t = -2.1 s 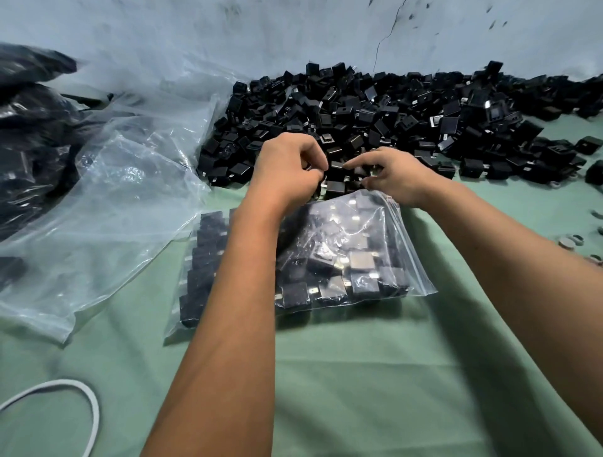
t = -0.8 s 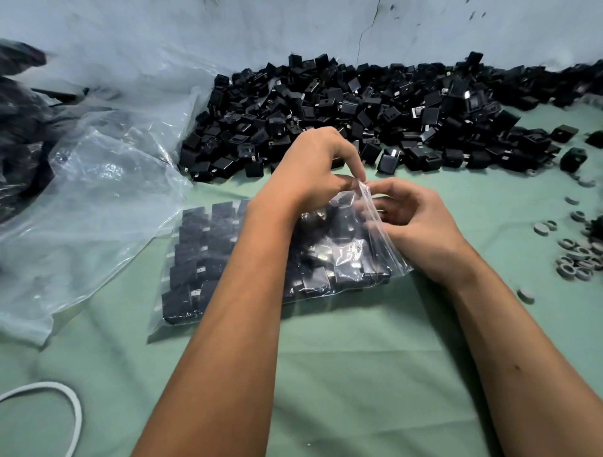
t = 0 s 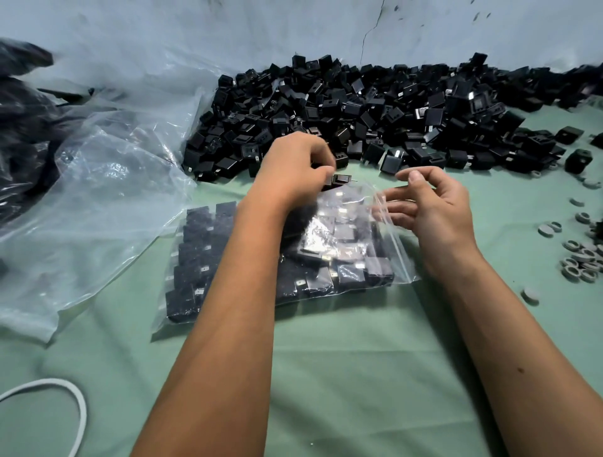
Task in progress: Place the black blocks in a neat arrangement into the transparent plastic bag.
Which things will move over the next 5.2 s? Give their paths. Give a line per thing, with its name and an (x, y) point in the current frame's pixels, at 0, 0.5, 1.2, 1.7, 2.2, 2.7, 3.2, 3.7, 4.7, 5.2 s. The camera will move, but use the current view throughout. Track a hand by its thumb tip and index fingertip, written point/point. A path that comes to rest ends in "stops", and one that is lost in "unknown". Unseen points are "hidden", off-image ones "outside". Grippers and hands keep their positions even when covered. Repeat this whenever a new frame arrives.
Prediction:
black charger block: (339, 181) (323, 182) (396, 192) (374, 203) hidden hidden hidden hidden hidden hidden
left hand: (329, 167)/(335, 168) (288, 175)/(308, 170) (340, 183)/(384, 185) (360, 184)/(366, 176) (360, 184)/(365, 177) (353, 185)/(360, 177) (283, 177)/(310, 173) (266, 172)/(286, 161) (352, 186)/(379, 175) (358, 199)/(366, 191)
right hand: (414, 175)/(397, 179) (329, 183)/(324, 175) (382, 196)/(386, 182) (361, 215)/(377, 175) (373, 209)/(367, 182) (395, 183)/(388, 185) (318, 177)/(309, 171) (294, 181)/(287, 170) (388, 184)/(402, 168) (377, 195)/(386, 179)

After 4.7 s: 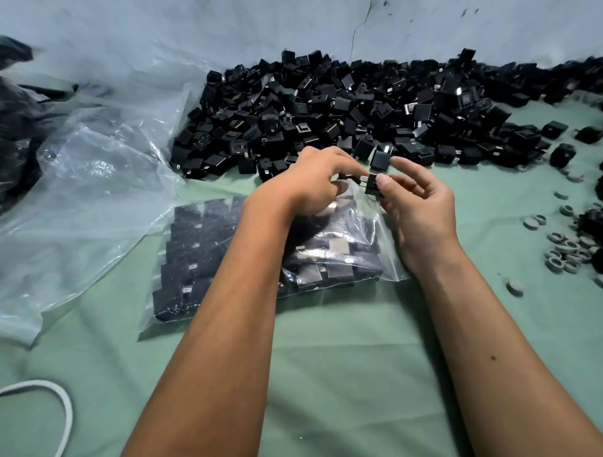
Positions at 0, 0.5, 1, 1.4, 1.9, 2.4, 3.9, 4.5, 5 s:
black charger block: (374, 185) (369, 182) (340, 207) hidden hidden hidden hidden hidden hidden
black charger block: (353, 176) (353, 176) (353, 176) (353, 176) (353, 176) (350, 171) (363, 208) hidden hidden
left hand: (342, 181)/(368, 170) (347, 194)/(354, 186) (346, 178)/(353, 173) (345, 177)/(352, 173) (346, 180)/(355, 175) (286, 173)/(298, 173) (349, 184)/(352, 175) (348, 184)/(353, 176) (354, 185)/(361, 179)
right hand: (376, 179)/(390, 163) (366, 190)/(375, 175) (340, 227)/(342, 198) (340, 214)/(349, 188) (400, 183)/(395, 174) (342, 186)/(327, 174) (351, 208)/(354, 196) (365, 194)/(357, 179) (366, 181)/(365, 167)

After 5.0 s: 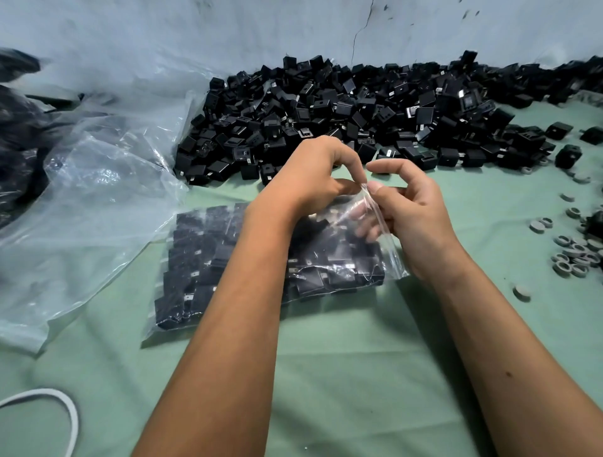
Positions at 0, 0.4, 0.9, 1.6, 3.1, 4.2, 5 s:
black charger block: hidden hidden (317, 167) (302, 167) hidden hidden hidden
black charger block: hidden hidden hidden hidden hidden (258, 179) (393, 196)
left hand: (357, 189)/(364, 184) (368, 198)/(374, 193) (300, 182)/(313, 179) (261, 175)/(282, 167) (359, 188)/(365, 181) (213, 174)/(225, 158) (348, 191)/(381, 186)
right hand: (369, 186)/(367, 172) (367, 195)/(377, 175) (343, 160)/(343, 159) (290, 173)/(295, 158) (385, 185)/(376, 172) (266, 185)/(251, 173) (398, 187)/(394, 186)

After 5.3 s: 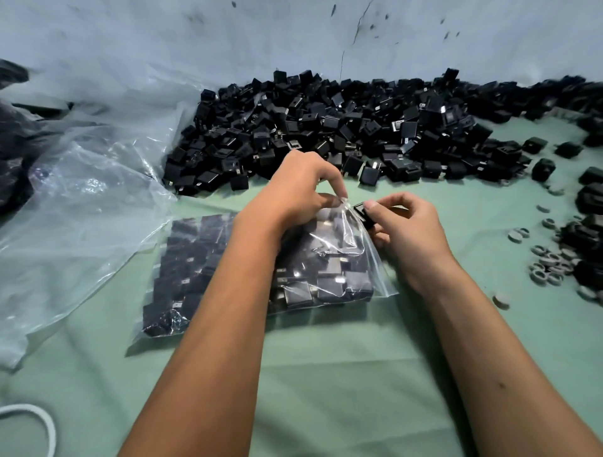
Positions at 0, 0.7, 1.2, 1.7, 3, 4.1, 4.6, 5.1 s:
black charger block: hidden hidden hidden (241, 174) (374, 211) hidden hidden hidden
left hand: (341, 200)/(346, 194) (345, 194)/(350, 191) (333, 193)/(343, 180) (207, 172)/(223, 167) (339, 207)/(365, 208) (338, 193)/(346, 189) (189, 181)/(205, 172) (159, 169)/(170, 159)
right hand: (366, 203)/(370, 210) (361, 199)/(353, 187) (381, 181)/(373, 183) (245, 186)/(232, 160) (370, 205)/(374, 192) (388, 200)/(380, 193) (240, 172)/(227, 172) (212, 184)/(208, 180)

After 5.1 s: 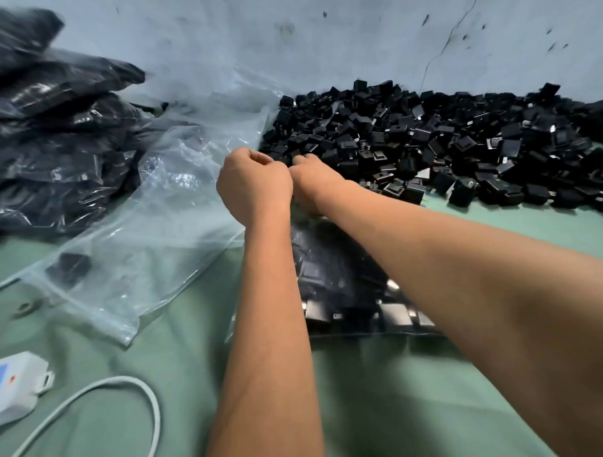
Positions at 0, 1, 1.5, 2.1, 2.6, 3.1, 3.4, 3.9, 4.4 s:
left hand: (259, 171)/(269, 162) (444, 220)/(458, 216) (447, 215)/(460, 210) (320, 203)/(340, 202) (281, 179)/(298, 163) (415, 214)/(457, 214) (430, 219)/(468, 212) (443, 217)/(455, 215) (449, 212)/(460, 210)
right hand: (295, 189)/(290, 184) (480, 235)/(472, 231) (447, 246)/(444, 232) (383, 185)/(376, 188) (314, 200)/(308, 206) (459, 243)/(465, 214) (461, 240)/(469, 224) (456, 244)/(470, 231) (473, 233)/(466, 218)

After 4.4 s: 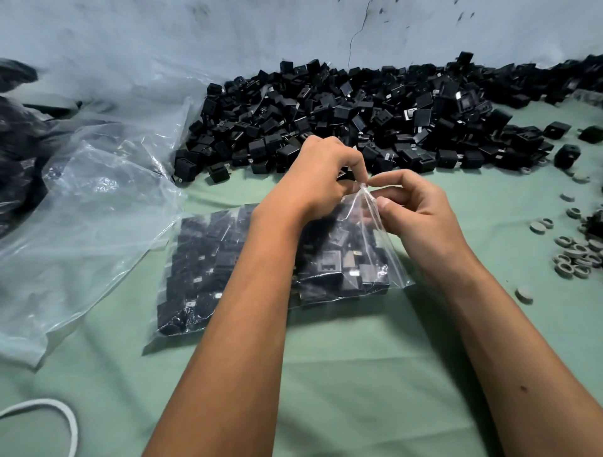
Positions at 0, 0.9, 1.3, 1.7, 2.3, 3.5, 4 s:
black charger block: hidden hidden hidden hidden hidden (354, 241) (342, 242)
left hand: (359, 184)/(367, 181) (356, 180)/(364, 178) (354, 188)/(362, 185) (241, 190)/(259, 188) (193, 178)/(196, 165) (356, 182)/(367, 181) (351, 183)/(361, 184)
right hand: (379, 202)/(370, 188) (374, 195)/(367, 182) (381, 192)/(372, 183) (297, 157)/(287, 161) (228, 183)/(226, 181) (380, 215)/(374, 195) (364, 216)/(369, 192)

